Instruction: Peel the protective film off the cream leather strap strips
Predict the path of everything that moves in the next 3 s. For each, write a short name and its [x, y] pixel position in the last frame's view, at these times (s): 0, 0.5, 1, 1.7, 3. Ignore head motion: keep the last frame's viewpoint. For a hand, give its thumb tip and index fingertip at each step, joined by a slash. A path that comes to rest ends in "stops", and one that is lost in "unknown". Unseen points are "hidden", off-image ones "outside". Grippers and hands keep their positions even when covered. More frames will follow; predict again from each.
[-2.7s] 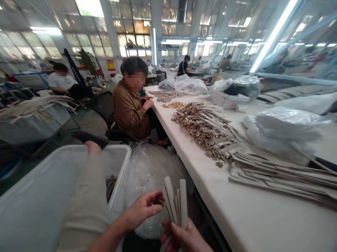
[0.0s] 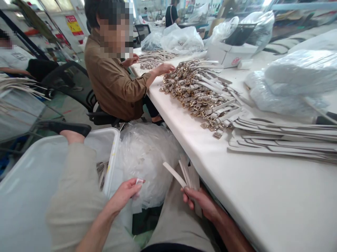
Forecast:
bunch of cream leather strap strips: [190, 178] [178, 172] [165, 165] [162, 155] [174, 157]
single cream leather strap strip: [175, 175] [164, 171] [151, 166] [147, 159] [159, 158]
clear plastic film sleeve: [138, 189] [144, 193] [151, 199] [157, 189] [136, 188]
left hand: [143, 184]/[145, 185] [141, 172]/[145, 167] unknown

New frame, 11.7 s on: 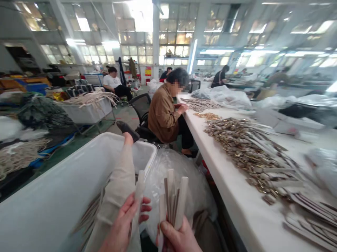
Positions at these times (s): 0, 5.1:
bunch of cream leather strap strips: [174, 202] [204, 222]
left hand: [141, 202]/[142, 198] [160, 217]/[157, 217]
right hand: [161, 221]/[160, 226] [197, 234]/[189, 236]

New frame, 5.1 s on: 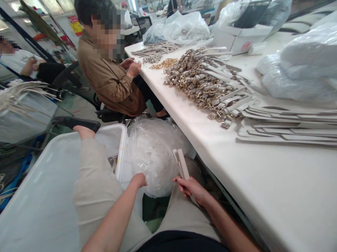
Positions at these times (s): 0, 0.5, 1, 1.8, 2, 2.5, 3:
bunch of cream leather strap strips: [182, 167] [170, 165] [160, 158] [162, 192] [157, 195] [158, 191] [160, 187]
clear plastic film sleeve: hidden [155, 196] [156, 198] [138, 170] [137, 172] [136, 173] [136, 175]
left hand: [152, 179]/[149, 180] [161, 185]/[158, 186] [160, 206]/[161, 206] [134, 166]/[135, 167] [137, 165]/[136, 170] [136, 172]/[138, 172] [145, 180]/[145, 180]
right hand: [177, 179]/[173, 182] [165, 178]/[165, 185] [157, 175]/[160, 178] [164, 204]/[164, 216] [160, 208]/[163, 223] [160, 205]/[161, 216] [162, 198]/[160, 207]

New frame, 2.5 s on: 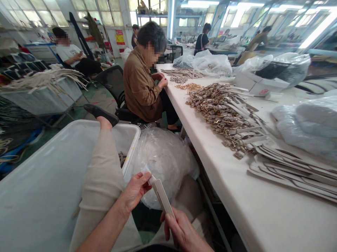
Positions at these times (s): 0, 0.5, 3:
clear plastic film sleeve: [148, 174] [147, 177] [143, 181]
left hand: [150, 174]/[149, 175] [155, 184]/[153, 184] [164, 206]/[165, 210]
right hand: [166, 212]/[162, 226] [168, 207]/[161, 217] unknown

